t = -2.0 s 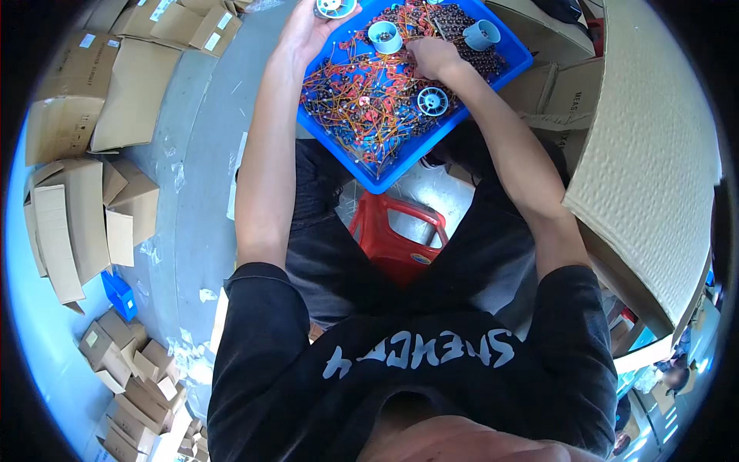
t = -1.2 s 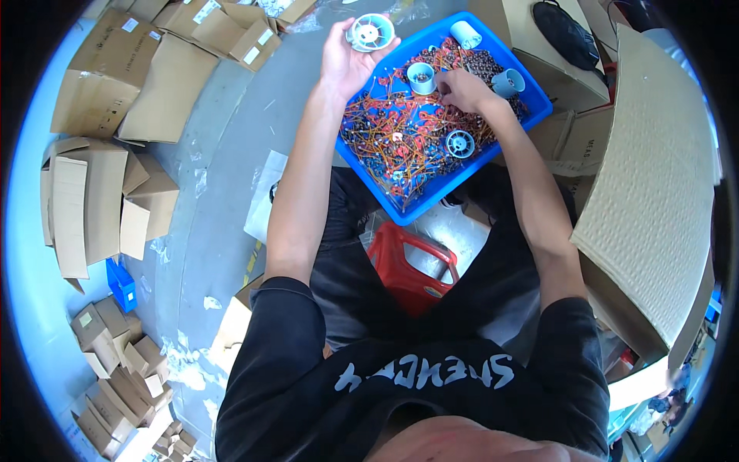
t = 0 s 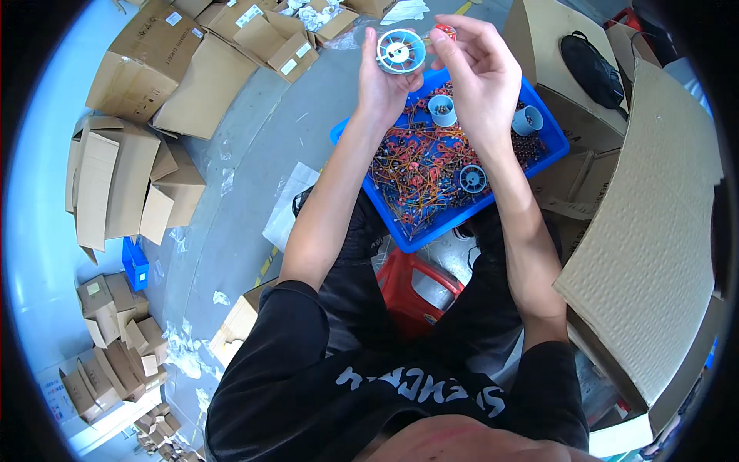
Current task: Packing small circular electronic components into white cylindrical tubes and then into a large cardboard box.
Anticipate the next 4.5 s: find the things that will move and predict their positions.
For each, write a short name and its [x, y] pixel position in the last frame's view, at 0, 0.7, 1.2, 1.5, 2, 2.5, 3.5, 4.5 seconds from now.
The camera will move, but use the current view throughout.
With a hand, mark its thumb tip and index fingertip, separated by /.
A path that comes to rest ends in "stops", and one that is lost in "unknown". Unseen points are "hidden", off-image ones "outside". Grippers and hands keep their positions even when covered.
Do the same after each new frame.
white cylindrical tube: [401, 51] [391, 46] [387, 47] [405, 37] [386, 51] [382, 54] [376, 57] [398, 65]
small round wired component: [445, 33] [424, 36] [410, 46] [409, 47] [407, 51] [400, 54] hidden hidden
left hand: [364, 34]/[412, 38] [350, 34]/[402, 33] [344, 34]/[395, 32] [344, 33]/[390, 25] [369, 38]/[400, 23] [371, 44]/[400, 32] [356, 43]/[389, 35] [367, 39]/[395, 42]
right hand: [437, 39]/[438, 18] [416, 42]/[419, 23] [406, 61]/[408, 40] [424, 57]/[426, 38] [408, 62]/[410, 41] [401, 64]/[405, 53] [391, 68]/[393, 59] [394, 72]/[412, 54]

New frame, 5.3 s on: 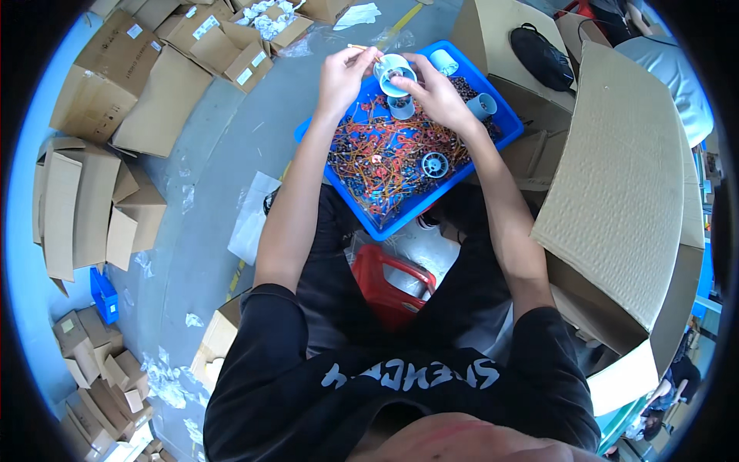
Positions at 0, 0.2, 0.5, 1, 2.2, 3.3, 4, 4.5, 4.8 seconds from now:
white cylindrical tube: [395, 74] [403, 68] [407, 59] [446, 100] [434, 101] stops
white cylindrical tube: [434, 165] [434, 165] [434, 165] [434, 165] [391, 82] [378, 73] [397, 60] stops
small round wired component: hidden hidden hidden hidden hidden [464, 77] [447, 47] [427, 54] [416, 58]
left hand: [373, 49]/[379, 54] [383, 46]/[386, 47] [391, 46]/[394, 42] [436, 99]/[434, 89] [378, 60]/[386, 63] [365, 53]/[382, 58] [378, 45]/[397, 48] [375, 43]/[397, 45] [375, 45]/[391, 44]
right hand: [395, 79]/[403, 60] [401, 75]/[407, 58] [401, 63]/[422, 45] [440, 98]/[446, 85] [433, 131]/[433, 125] [472, 72]/[468, 80] [454, 48]/[441, 38] unknown

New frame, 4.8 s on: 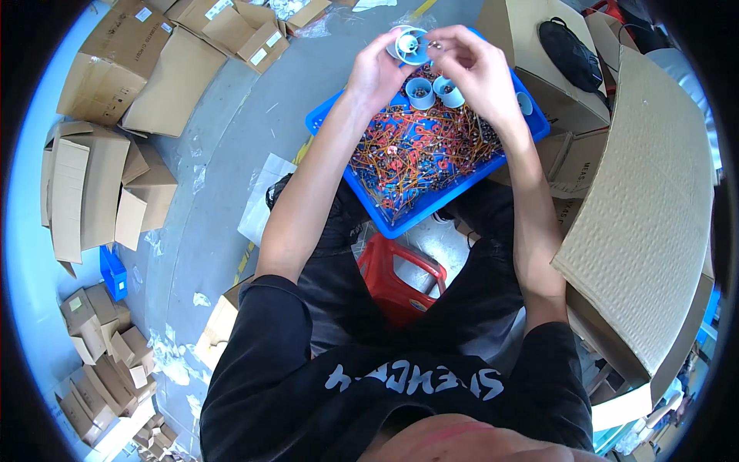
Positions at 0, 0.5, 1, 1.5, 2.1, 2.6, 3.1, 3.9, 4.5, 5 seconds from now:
white cylindrical tube: [410, 46] [382, 35] [366, 30] [369, 37] [366, 26] [358, 33] [366, 36] [378, 41] stops
small round wired component: [435, 45] [400, 32] [366, 27] [375, 32] [380, 27] [365, 33] [373, 36] [382, 40] [378, 48] [383, 47]
left hand: [391, 29]/[409, 28] [356, 21]/[377, 13] [336, 25]/[369, 18] [347, 25]/[375, 18] [334, 15]/[372, 14] [328, 24]/[373, 14] [337, 25]/[381, 18] [347, 27]/[392, 18] [349, 19]/[384, 14] [353, 22]/[385, 13]
right hand: [436, 52]/[432, 36] [398, 43]/[408, 28] [370, 36]/[378, 30] [379, 39]/[386, 34] [380, 37]/[387, 25] [366, 44]/[375, 34] [380, 46]/[384, 36] [382, 51]/[393, 42] [373, 57]/[384, 52] [378, 56]/[390, 52]

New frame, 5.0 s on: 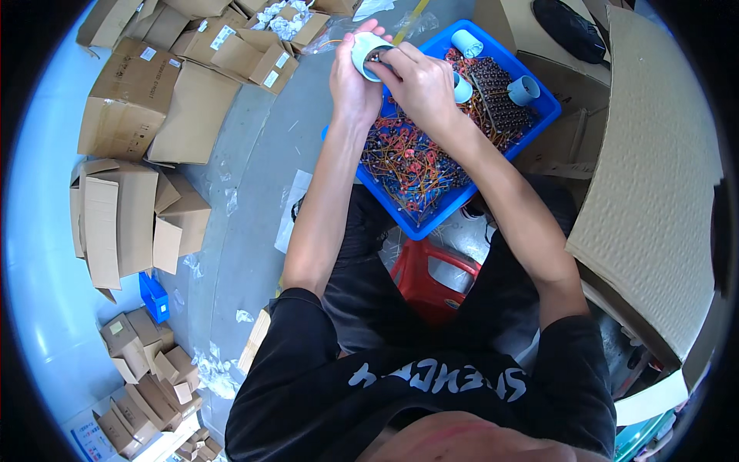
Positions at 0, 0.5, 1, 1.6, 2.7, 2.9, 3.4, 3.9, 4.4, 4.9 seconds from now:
white cylindrical tube: [462, 88] [462, 88] [462, 88] [462, 88] [462, 88] [462, 88] [462, 88] [465, 78] [459, 80] [484, 74]
white cylindrical tube: [371, 55] [369, 57] [380, 58] [378, 50] [394, 47] [399, 53] [432, 85] [413, 108] [429, 121] [430, 109]
left hand: [343, 37]/[373, 22] [344, 33]/[379, 26] [354, 34]/[384, 30] [360, 36]/[374, 32] [400, 42]/[391, 28] [394, 51]/[390, 32] [426, 69]/[424, 57] [409, 92]/[412, 85] [424, 107]/[432, 94] [427, 98]/[425, 88]
right hand: [373, 66]/[383, 60] [372, 68]/[382, 60] [380, 69]/[389, 64] [385, 59]/[396, 53] [401, 43]/[405, 31] [402, 56]/[411, 31] [433, 72]/[444, 59] [461, 85]/[469, 69] [462, 94]/[461, 85] [486, 85]/[491, 77]

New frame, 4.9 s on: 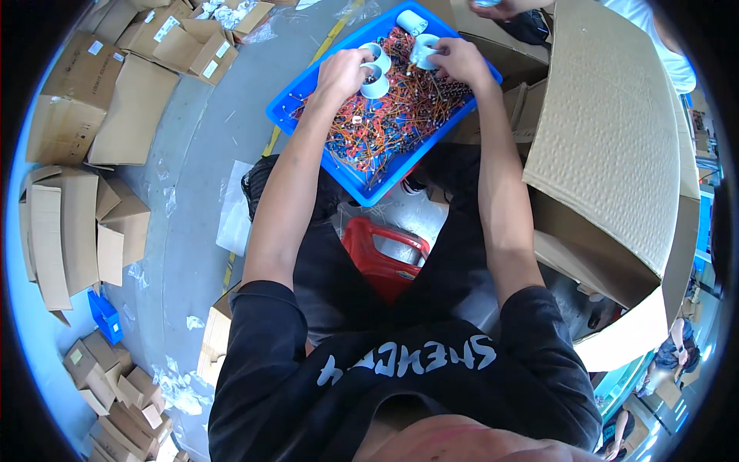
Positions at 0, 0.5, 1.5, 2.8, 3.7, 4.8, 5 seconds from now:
white cylindrical tube: [426, 51] [422, 57] [400, 60] [429, 78] [446, 401] [636, 333] [644, 333]
white cylindrical tube: [373, 82] [403, 98] [382, 94] [410, 112] [360, 53] [317, 81] [319, 93]
white cylindrical tube: [375, 58] [415, 71] hidden [409, 78] hidden hidden hidden
white cylindrical tube: [411, 22] [411, 22] [410, 22] [456, 76] [527, 384] [641, 340] [645, 335]
left hand: [370, 71]/[369, 63] [404, 84]/[409, 68] [371, 84]/[382, 77] [398, 94]/[396, 95] [342, 48]/[344, 36] [307, 82]/[310, 67] [319, 96]/[324, 80]
right hand: [429, 59]/[433, 53] [434, 64]/[434, 56] [408, 24]/[414, 10] [409, 84]/[430, 91] [516, 406]/[530, 398] [641, 332]/[645, 343] [639, 319]/[648, 332]

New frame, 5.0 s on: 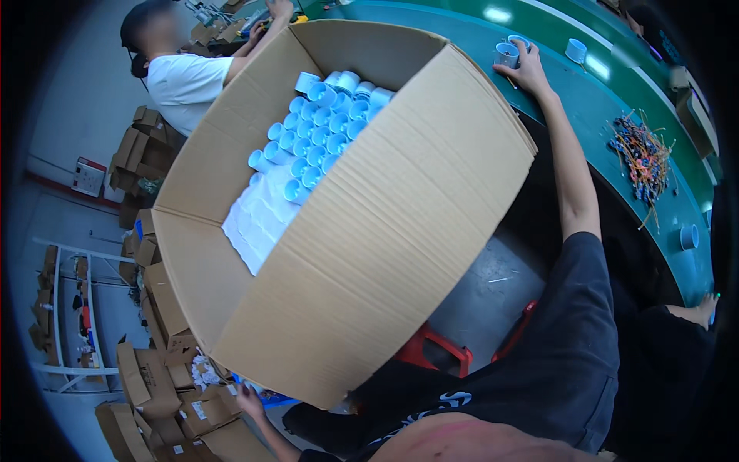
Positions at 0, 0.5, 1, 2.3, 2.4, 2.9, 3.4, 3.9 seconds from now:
white cylindrical tube: [506, 58] [389, 15] [389, 15] hidden hidden hidden hidden hidden
white cylindrical tube: [246, 387] [249, 427] [254, 399] [189, 417] [213, 397] [543, 81] [542, 71] [463, 23]
white cylindrical tube: hidden hidden hidden [246, 427] [258, 427] [550, 65] [551, 61] [476, 23]
white cylindrical tube: [518, 46] [418, 12] hidden hidden hidden hidden hidden hidden
left hand: [247, 388]/[240, 381] [248, 430]/[241, 429] [249, 409]/[244, 403] [229, 434]/[203, 437] [235, 449]/[203, 453] [242, 397]/[239, 394] [278, 408]/[279, 406] [295, 441]/[297, 439]
right hand: [496, 65]/[514, 39] [433, 33]/[450, 6] [484, 38]/[487, 31] [237, 401]/[213, 393] [287, 331]/[258, 303] [550, 67]/[554, 69] [526, 68]/[556, 48] [469, 35]/[486, 24]

